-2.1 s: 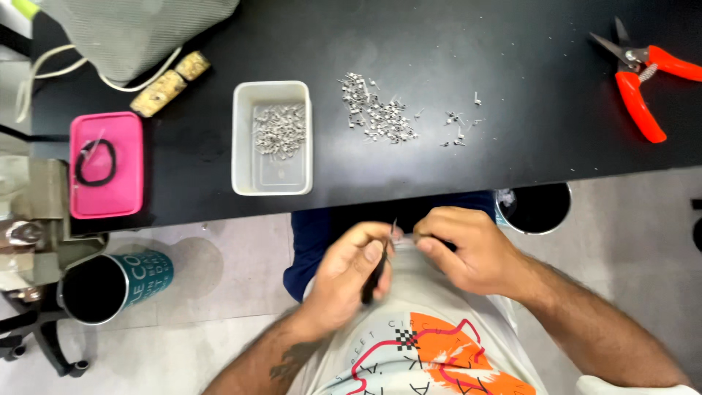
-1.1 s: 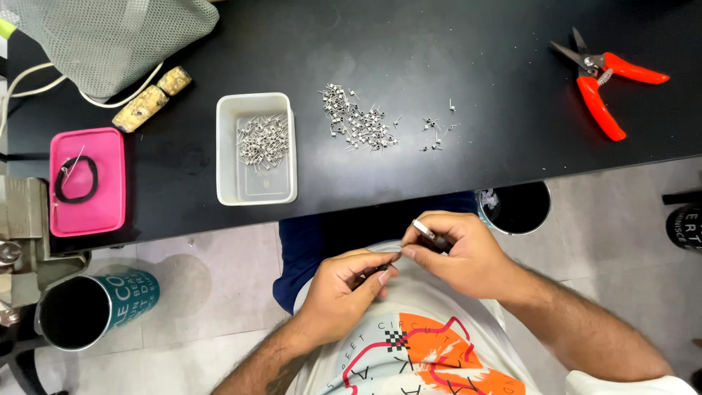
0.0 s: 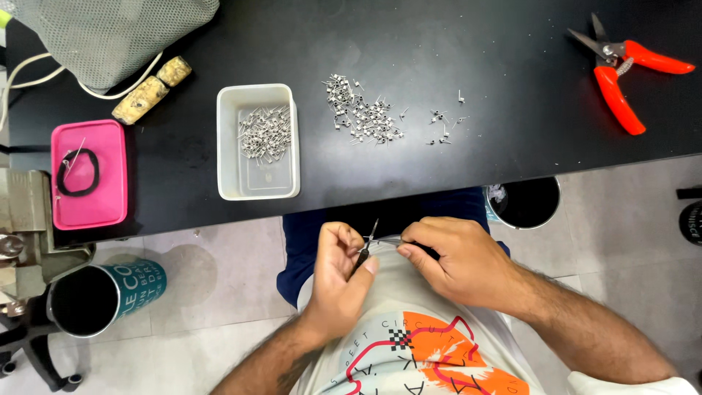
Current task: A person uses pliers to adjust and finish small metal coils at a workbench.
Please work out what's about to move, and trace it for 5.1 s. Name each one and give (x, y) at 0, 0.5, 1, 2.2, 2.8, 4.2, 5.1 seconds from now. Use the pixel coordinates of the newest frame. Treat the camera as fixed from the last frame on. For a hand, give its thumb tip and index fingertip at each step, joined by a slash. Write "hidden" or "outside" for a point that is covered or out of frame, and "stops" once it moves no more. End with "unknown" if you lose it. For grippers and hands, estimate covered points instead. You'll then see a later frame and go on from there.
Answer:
black-handled needle-nose pliers: (419, 247) (421, 256) (428, 263) (451, 258) (447, 283) (437, 287) (443, 289)
thin black pointed hand tool: (361, 258) (373, 272) (391, 296) (401, 311) (397, 306) (396, 308) (401, 311)
small metal coil spring: (371, 239) (381, 254) (398, 286) (405, 314) (404, 306) (399, 314) (405, 317)
left hand: (371, 259)/(354, 249) (379, 257)/(380, 265) (394, 295)/(391, 288) (403, 315)/(394, 310) (398, 308)/(395, 306) (398, 316)/(397, 311) (400, 317)/(400, 310)
right hand: (402, 247)/(408, 248) (408, 259)/(414, 252) (425, 277)/(424, 260) (443, 276)/(441, 256) (435, 301)/(439, 280) (425, 305)/(429, 284) (430, 305)/(436, 278)

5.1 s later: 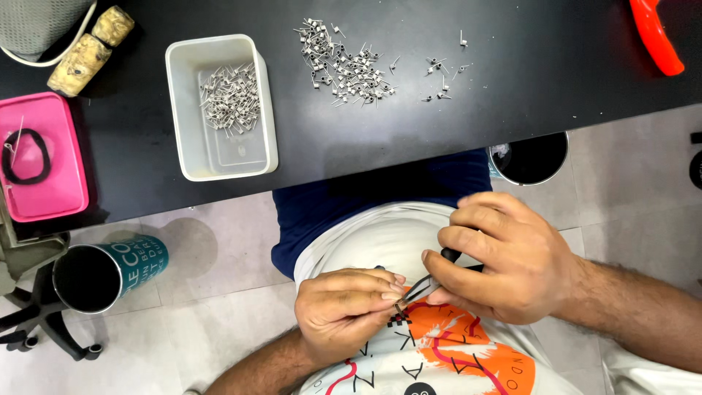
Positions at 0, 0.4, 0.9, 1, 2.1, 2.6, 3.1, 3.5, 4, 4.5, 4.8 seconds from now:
black-handled needle-nose pliers: (441, 275) (441, 279) (439, 271) (439, 271) (475, 225) (433, 200) (433, 214) (425, 206) (433, 224) (546, 107) (535, 57)
thin black pointed hand tool: (395, 298) (395, 300) (392, 299) (392, 299) (407, 244) (371, 215) (372, 229) (375, 216) (363, 228) (355, 273) (357, 273)
small metal coil spring: (399, 306) (400, 307) (396, 304) (395, 304) (440, 219) (387, 191) (389, 205) (383, 197) (389, 211) hidden hidden
left hand: (395, 305)/(394, 298) (398, 303)/(395, 302) (395, 303)/(389, 300) (393, 303)/(389, 300) (421, 259)/(430, 232) (381, 222)/(385, 186) (384, 234)/(386, 207) (384, 225)/(382, 194) (373, 238)/(384, 206) (355, 273)/(355, 271) (359, 273)/(356, 274)
right hand: (427, 294)/(433, 262) (423, 301)/(434, 265) (425, 292)/(429, 262) (427, 290)/(430, 261) (438, 222)/(436, 211) (423, 203)/(421, 182) (417, 221)/(430, 190) (408, 212)/(417, 183) (403, 226)/(402, 218) (533, 130)/(530, 89) (519, 68)/(566, 18)

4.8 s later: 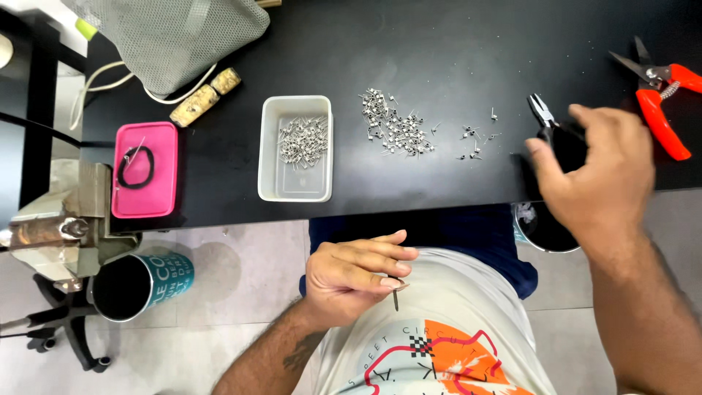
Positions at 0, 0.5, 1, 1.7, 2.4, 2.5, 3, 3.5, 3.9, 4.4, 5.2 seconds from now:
black-handled needle-nose pliers: (555, 134) (559, 135) (559, 135) (559, 135) (559, 135) (559, 135) (559, 124) (518, 111) (524, 107) (547, 188) (475, 245)
red-handled snips: (662, 87) (670, 88) (508, 236) (451, 237) (608, 165) (644, 118) (641, 85) stops
thin black pointed hand tool: (394, 290) (401, 265) (419, 226) (430, 215) (293, 196) (265, 174) (331, 209) (408, 273) (415, 269) (411, 259) (400, 289)
small metal coil spring: hidden hidden (424, 208) (435, 199) (342, 174) hidden hidden hidden hidden hidden hidden
small metal coil spring: (494, 116) (494, 116) (494, 116) (494, 116) (494, 116) (494, 116) (494, 116) (494, 113) (494, 110) (477, 199) (409, 262)
left hand: (395, 291)/(394, 289) (410, 278)/(406, 261) (422, 233)/(422, 207) (438, 223)/(432, 198) (312, 203)/(339, 174) (268, 184)/(291, 137) (360, 201)/(378, 175) (428, 274)/(440, 259) (433, 271)/(445, 257) (429, 259)/(443, 242) (411, 287)/(414, 260)
right hand: (541, 141)/(581, 106) (648, 111)/(679, 82) (523, 254)/(494, 223) (450, 256)/(426, 222) (581, 176)/(601, 135) (620, 144)/(644, 115) (545, 135)/(586, 114) (497, 114)/(512, 117) (499, 110)/(509, 104) (485, 186)/(493, 187) (472, 259)/(452, 255)

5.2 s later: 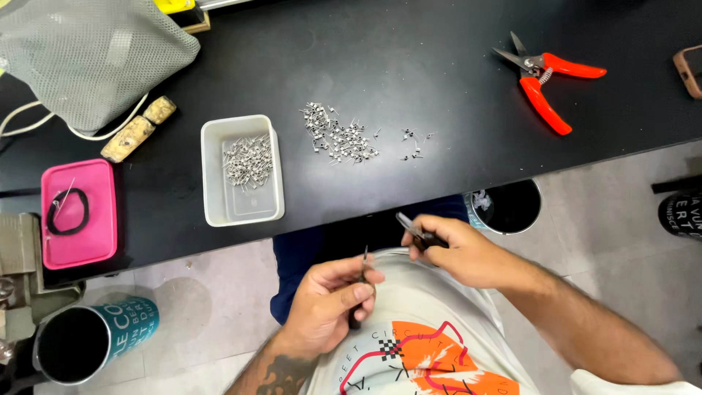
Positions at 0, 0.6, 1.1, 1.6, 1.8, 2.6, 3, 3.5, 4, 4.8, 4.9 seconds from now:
black-handled needle-nose pliers: (423, 237) (400, 251) (398, 259) (392, 284) (405, 244) (432, 242) (413, 248) (400, 247) (394, 257) (408, 271) (408, 272)
thin black pointed hand tool: (360, 291) (358, 282) (351, 272) (368, 312) (359, 263) (362, 281) (358, 286) (357, 278) (350, 259) (376, 306) (374, 309)
small metal coil spring: (365, 263) (362, 249) (362, 259) (367, 246) (369, 240) (396, 254) (365, 252) (364, 245) (356, 255) (381, 295) (379, 301)
left hand: (370, 287)/(370, 260) (362, 270)/(363, 246) (351, 249)/(352, 281) (366, 295)/(353, 335) (362, 265)/(371, 246) (378, 282)/(389, 262) (365, 285)/(368, 258) (363, 273)/(363, 251) (347, 249)/(350, 276) (377, 303)/(373, 298) (378, 309)/(374, 303)
right hand: (424, 250)/(406, 250) (392, 251)/(385, 251) (387, 265)/(397, 264) (392, 291)/(384, 280) (393, 245)/(395, 251) (400, 249)/(400, 252) (400, 265)/(391, 244) (391, 252)/(392, 247) (382, 261)/(389, 262) (404, 285)/(406, 268) (405, 288)/(405, 270)

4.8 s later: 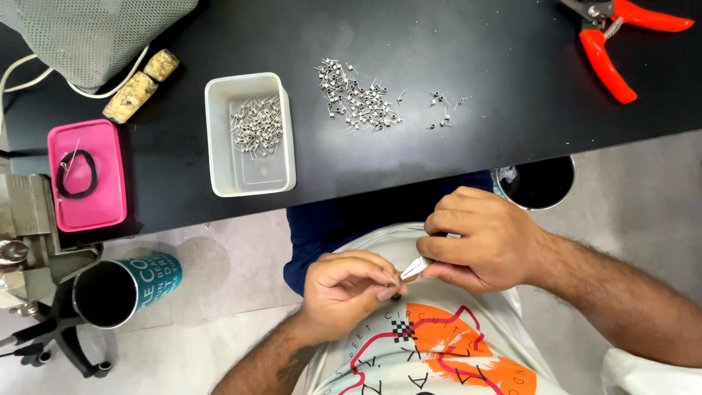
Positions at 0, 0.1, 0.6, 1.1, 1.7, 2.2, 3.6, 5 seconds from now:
black-handled needle-nose pliers: (431, 259) (431, 260) (442, 275) (442, 272) (449, 275) (451, 276) (447, 284) (444, 276)
thin black pointed hand tool: (393, 292) (391, 295) (378, 307) (404, 311) (400, 302) stops
small metal coil spring: (399, 281) (397, 287) (401, 302) (411, 308) (407, 297) (407, 307) (405, 313) (403, 306)
left hand: (394, 289)/(390, 284) (395, 295)/(391, 289) (397, 309)/(385, 301) (405, 312)/(398, 306) (407, 301)/(400, 300) (401, 309)/(396, 285) (405, 313)/(399, 311) (399, 306)/(397, 303)
right hand: (426, 274)/(428, 253) (426, 276)/(427, 255) (429, 293)/(438, 272) (437, 288)/(436, 262) (440, 290)/(442, 266) (444, 295)/(443, 269) (424, 307)/(436, 273) (431, 294)/(434, 268)

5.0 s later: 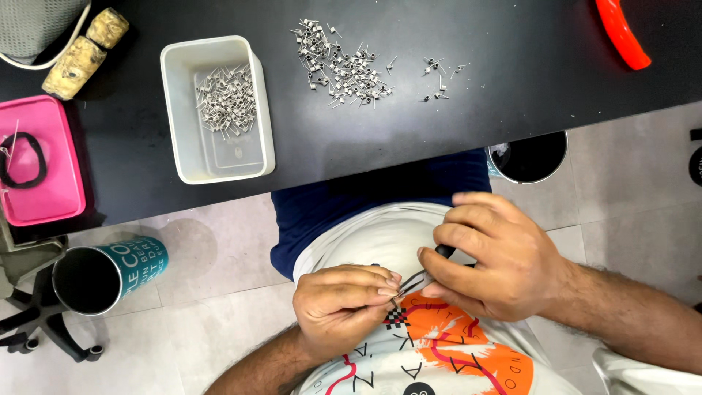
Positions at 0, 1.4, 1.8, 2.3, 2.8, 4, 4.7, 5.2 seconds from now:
black-handled needle-nose pliers: (439, 268) (429, 208) (427, 211) (419, 217) (427, 236) (551, 63) stops
red-handled snips: (613, 15) (613, 15) (613, 15) (613, 15) (613, 15) (548, 172) (417, 209) (495, 199)
thin black pointed hand tool: (392, 296) (376, 217) (364, 216) (375, 215) (360, 241) (369, 190) (390, 168) (344, 185)
small metal coil spring: (395, 300) (391, 197) (376, 194) (385, 198) (393, 222) (375, 167) (392, 147) (366, 171)
left hand: (391, 298)/(389, 296) (386, 227)/(388, 195) (377, 224)/(374, 196) (385, 224)/(384, 195) (377, 245)/(387, 215) (378, 195)/(372, 164) (398, 174)/(390, 146) (352, 197)/(358, 166)
right hand: (425, 288)/(428, 259) (419, 210)/(421, 188) (416, 213)/(423, 184) (403, 219)/(412, 193) (393, 234)/(398, 223) (539, 178)/(510, 139) (415, 224)/(390, 195) (492, 206)/(485, 140)

